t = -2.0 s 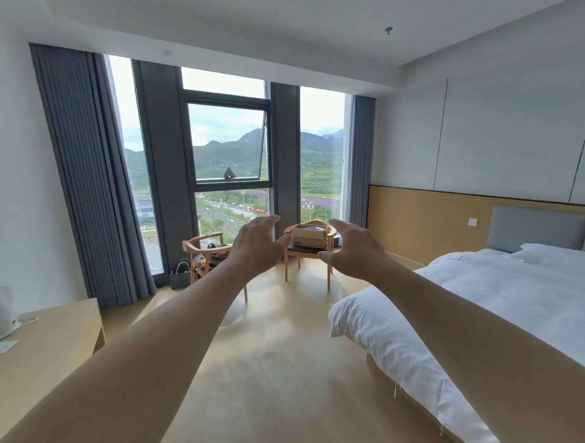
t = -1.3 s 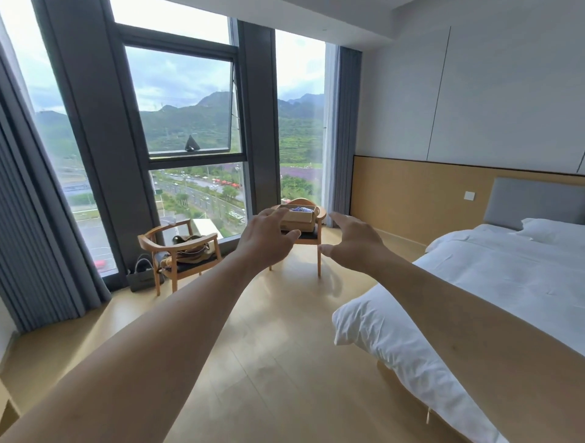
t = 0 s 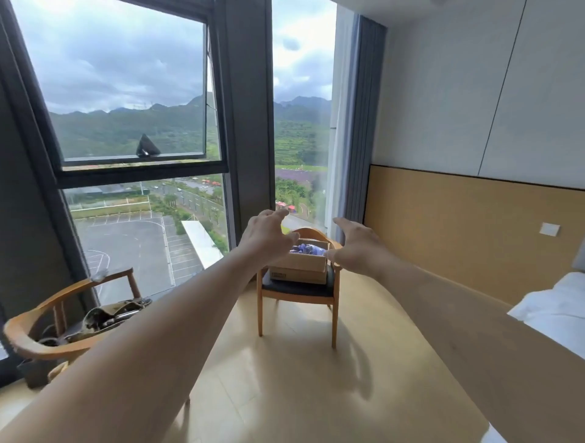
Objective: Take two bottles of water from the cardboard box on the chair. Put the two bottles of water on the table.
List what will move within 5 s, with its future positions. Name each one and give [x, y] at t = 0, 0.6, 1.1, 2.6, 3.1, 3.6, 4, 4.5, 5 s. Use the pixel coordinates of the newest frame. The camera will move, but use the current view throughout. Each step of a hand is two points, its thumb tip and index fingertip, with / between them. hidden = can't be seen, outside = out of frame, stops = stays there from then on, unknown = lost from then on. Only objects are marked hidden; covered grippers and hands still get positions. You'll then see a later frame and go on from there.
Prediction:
water bottle with blue label: hidden hidden hidden [290, 244] [291, 249] [293, 240] [291, 207] [288, 178] [265, 176]
water bottle with blue label: hidden hidden hidden [306, 239] [309, 248] [311, 242] [307, 215] [303, 185] [278, 180]
left hand: [298, 232]/[286, 207] [284, 194]/[278, 182] [292, 178]/[287, 171] [296, 238]/[293, 239] [293, 256]/[293, 254] [292, 246]/[292, 244] [295, 213]/[294, 209] [292, 181]/[288, 176] [271, 175]/[260, 172]
right hand: [325, 251]/[334, 214] [298, 203]/[306, 186] [303, 184]/[307, 173] [306, 239]/[311, 239] [308, 249]/[311, 246] [309, 244]/[313, 240] [302, 216]/[309, 212] [298, 183]/[302, 178] [271, 175]/[275, 172]

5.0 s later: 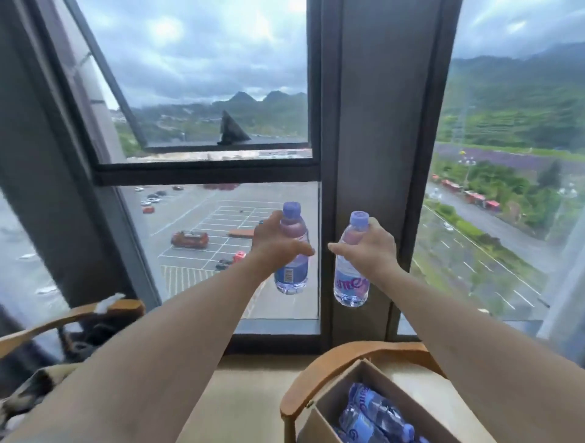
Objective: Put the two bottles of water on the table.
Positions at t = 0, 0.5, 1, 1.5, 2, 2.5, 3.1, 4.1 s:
water bottle with blue label: [292, 250] [26, 317] hidden hidden hidden hidden hidden hidden
water bottle with blue label: [353, 260] [139, 289] outside hidden hidden hidden hidden hidden
left hand: [317, 249]/[297, 225] [73, 296]/[28, 278] outside unknown
right hand: [328, 241]/[353, 230] [87, 283]/[127, 256] outside unknown

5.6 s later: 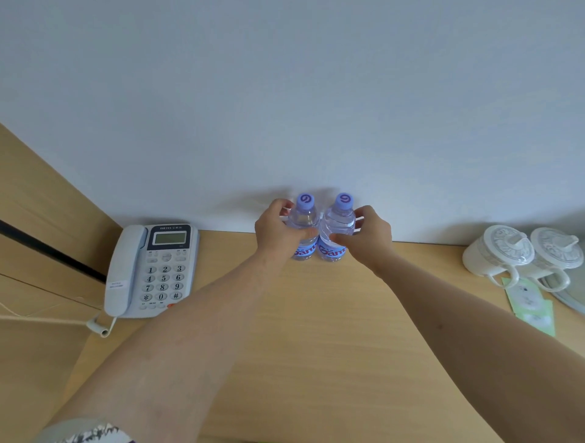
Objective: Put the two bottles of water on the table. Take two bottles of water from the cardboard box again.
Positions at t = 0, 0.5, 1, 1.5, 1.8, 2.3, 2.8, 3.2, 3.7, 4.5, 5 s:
left hand: [316, 232]/[294, 209] [314, 229]/[288, 206] [361, 198]/[352, 159] outside unknown
right hand: [335, 235]/[352, 218] [333, 236]/[350, 216] [378, 234]/[414, 197] outside unknown

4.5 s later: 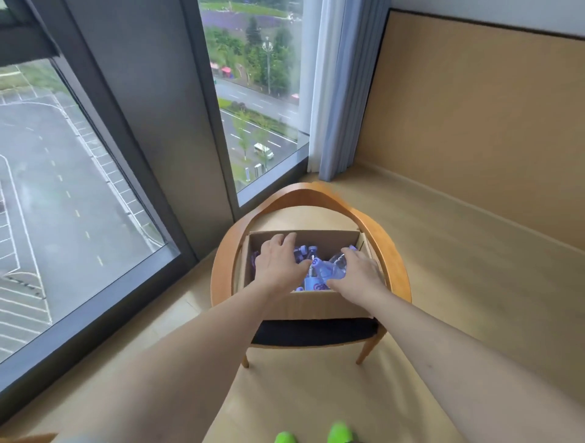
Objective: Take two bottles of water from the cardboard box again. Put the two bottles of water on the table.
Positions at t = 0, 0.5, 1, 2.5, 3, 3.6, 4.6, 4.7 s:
water bottle with blue label: [289, 256] [289, 256] [280, 250] [102, 242] hidden hidden hidden hidden
water bottle with colorful label: [332, 271] [332, 271] [326, 276] [168, 212] hidden hidden hidden hidden
left hand: [307, 256]/[291, 233] [299, 248]/[287, 231] [292, 263]/[290, 246] [115, 224]/[82, 228] unknown
right hand: [326, 278]/[343, 248] [314, 270]/[324, 249] [316, 281]/[322, 269] [143, 219]/[153, 209] unknown

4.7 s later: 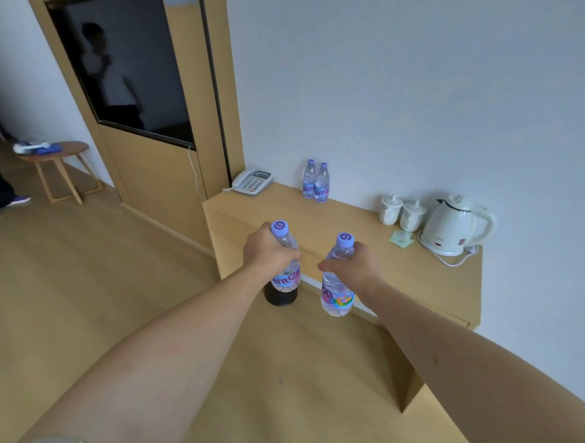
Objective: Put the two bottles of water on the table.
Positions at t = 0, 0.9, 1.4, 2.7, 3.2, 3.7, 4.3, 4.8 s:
water bottle with blue label: [284, 258] [325, 179] [335, 177] [332, 171] stops
water bottle with colorful label: [339, 276] [349, 190] [350, 186] [345, 180] stops
left hand: [302, 254]/[285, 240] [335, 189]/[329, 183] [342, 188]/[338, 183] [335, 175]/[336, 172] [339, 176]/[334, 168] stops
right hand: [320, 265]/[333, 260] [339, 189]/[349, 190] [343, 189]/[355, 189] [345, 185]/[355, 183] stops

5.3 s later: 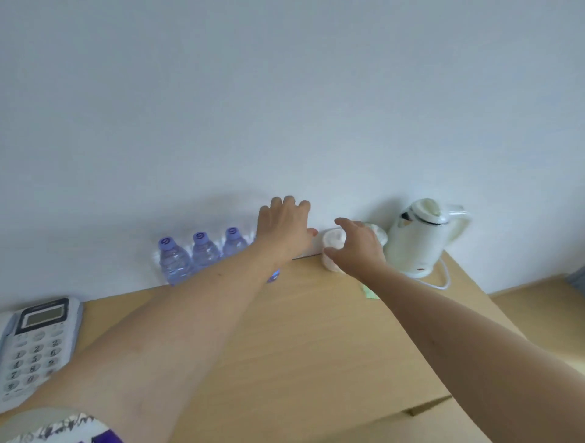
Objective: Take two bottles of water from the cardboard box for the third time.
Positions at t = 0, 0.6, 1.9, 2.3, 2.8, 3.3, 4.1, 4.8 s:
left hand: [315, 227]/[300, 211] outside unknown
right hand: [326, 247]/[337, 219] outside unknown

